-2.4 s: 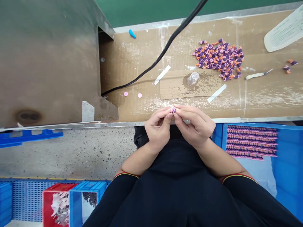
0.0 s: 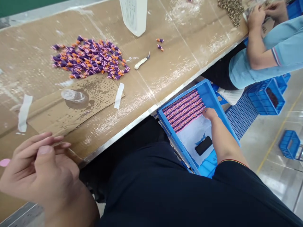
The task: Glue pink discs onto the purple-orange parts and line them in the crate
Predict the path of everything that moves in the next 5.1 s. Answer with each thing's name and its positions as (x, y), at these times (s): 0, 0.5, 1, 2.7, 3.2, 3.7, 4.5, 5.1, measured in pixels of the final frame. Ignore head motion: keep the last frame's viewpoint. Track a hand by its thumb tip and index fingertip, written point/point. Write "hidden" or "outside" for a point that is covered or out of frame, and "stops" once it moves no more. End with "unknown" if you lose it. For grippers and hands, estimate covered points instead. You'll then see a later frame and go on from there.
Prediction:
pink disc: hidden hidden hidden hidden hidden hidden (58, 138) (45, 147)
purple-orange part: hidden hidden hidden hidden hidden (120, 72) (73, 138) (57, 143)
right hand: (199, 113)/(202, 113) (202, 113)/(202, 114) (144, 89)/(142, 87) (111, 83)/(110, 84) (115, 82)/(113, 82) (118, 76)/(119, 73) (74, 143)/(75, 139) (52, 147)/(61, 141)

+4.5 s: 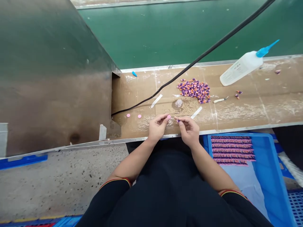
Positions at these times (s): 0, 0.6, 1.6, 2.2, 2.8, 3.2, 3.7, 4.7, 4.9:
pink disc: (169, 117) (168, 118) (165, 115) (165, 116) (162, 116) (164, 116) (165, 117) (196, 121) (218, 137)
purple-orange part: (178, 120) (173, 119) (183, 105) (178, 102) (166, 117) (166, 116) (166, 117) (198, 123) (268, 142)
left hand: (171, 117)/(170, 115) (168, 118)/(167, 117) (165, 115)/(164, 117) (164, 116)/(165, 116) (161, 115)/(162, 117) (163, 116)/(163, 117) (165, 116)/(165, 117) (166, 116)/(166, 114) (169, 115)/(166, 114)
right hand: (179, 123)/(176, 121) (174, 120)/(172, 119) (183, 107)/(181, 106) (179, 102)/(177, 104) (167, 118)/(165, 116) (167, 118)/(165, 117) (167, 118)/(165, 118) (197, 123)/(197, 122) (264, 144)/(266, 145)

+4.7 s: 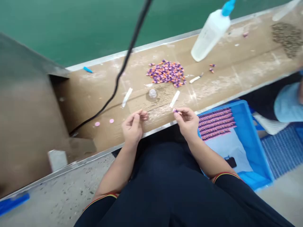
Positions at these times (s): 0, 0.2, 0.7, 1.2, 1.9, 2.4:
pink disc: (174, 110) (201, 118) (235, 129) (233, 129) hidden hidden
purple-orange part: (177, 112) (244, 110) (236, 129) (234, 129) hidden hidden
left hand: (138, 115)/(141, 111) (142, 112)/(141, 111) (145, 117)/(144, 114) (147, 115)/(145, 112) (146, 115)/(145, 114) (146, 123)/(149, 119)
right hand: (176, 112)/(176, 111) (241, 113)/(242, 113) (235, 130)/(236, 130) (229, 128)/(231, 131) (191, 146)/(188, 136) (179, 140)/(177, 136)

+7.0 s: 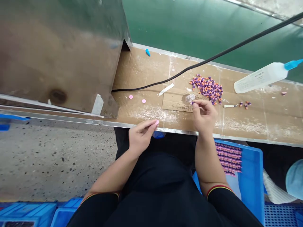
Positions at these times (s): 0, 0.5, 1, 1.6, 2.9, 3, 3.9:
pink disc: (157, 122) (178, 113) (181, 115) (183, 114) (185, 115) (184, 115) (241, 175)
purple-orange part: (193, 103) (184, 117) (187, 117) (185, 115) (185, 116) (185, 116) (243, 177)
left hand: (158, 124)/(158, 122) (181, 115)/(178, 112) (182, 116)/(180, 114) (184, 115)/(181, 114) (184, 117)/(184, 115) (183, 117)/(183, 115) (185, 119)/(183, 116)
right hand: (195, 103)/(193, 103) (186, 118)/(184, 118) (188, 119)/(187, 116) (185, 117)/(184, 117) (185, 117)/(183, 118) (185, 117)/(183, 117) (241, 170)/(241, 175)

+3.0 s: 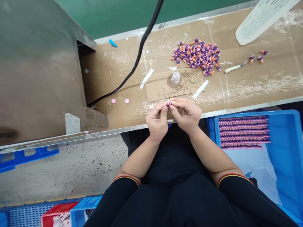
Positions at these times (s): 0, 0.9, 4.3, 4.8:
pink disc: (169, 103) (268, 146) hidden hidden
purple-orange part: (170, 104) (271, 147) hidden hidden
left hand: (167, 106)/(169, 103) (170, 108)/(169, 104) (141, 130)/(143, 127) (167, 110)/(172, 106)
right hand: (170, 105)/(168, 106) (268, 140)/(268, 145) unknown

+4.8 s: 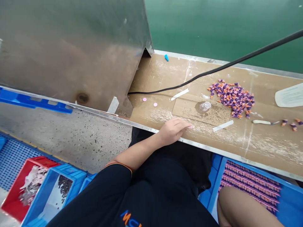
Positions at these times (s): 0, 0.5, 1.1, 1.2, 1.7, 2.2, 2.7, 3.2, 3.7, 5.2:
pink disc: (192, 127) (189, 123) (187, 121) (187, 121) (186, 120) (181, 119) (185, 116) (187, 120) (186, 122) (201, 132)
purple-orange part: hidden hidden (240, 111) (232, 105) (211, 104) (209, 104) (193, 121) (189, 122) (187, 123) (202, 131)
left hand: (187, 129)/(195, 128) (187, 125)/(190, 126) (185, 123)/(188, 124) (184, 123)/(187, 124) (180, 121)/(184, 121) (177, 117)/(179, 119) (183, 116)/(184, 119) (187, 120)/(187, 119) (188, 121)/(188, 123) (181, 120)/(186, 119)

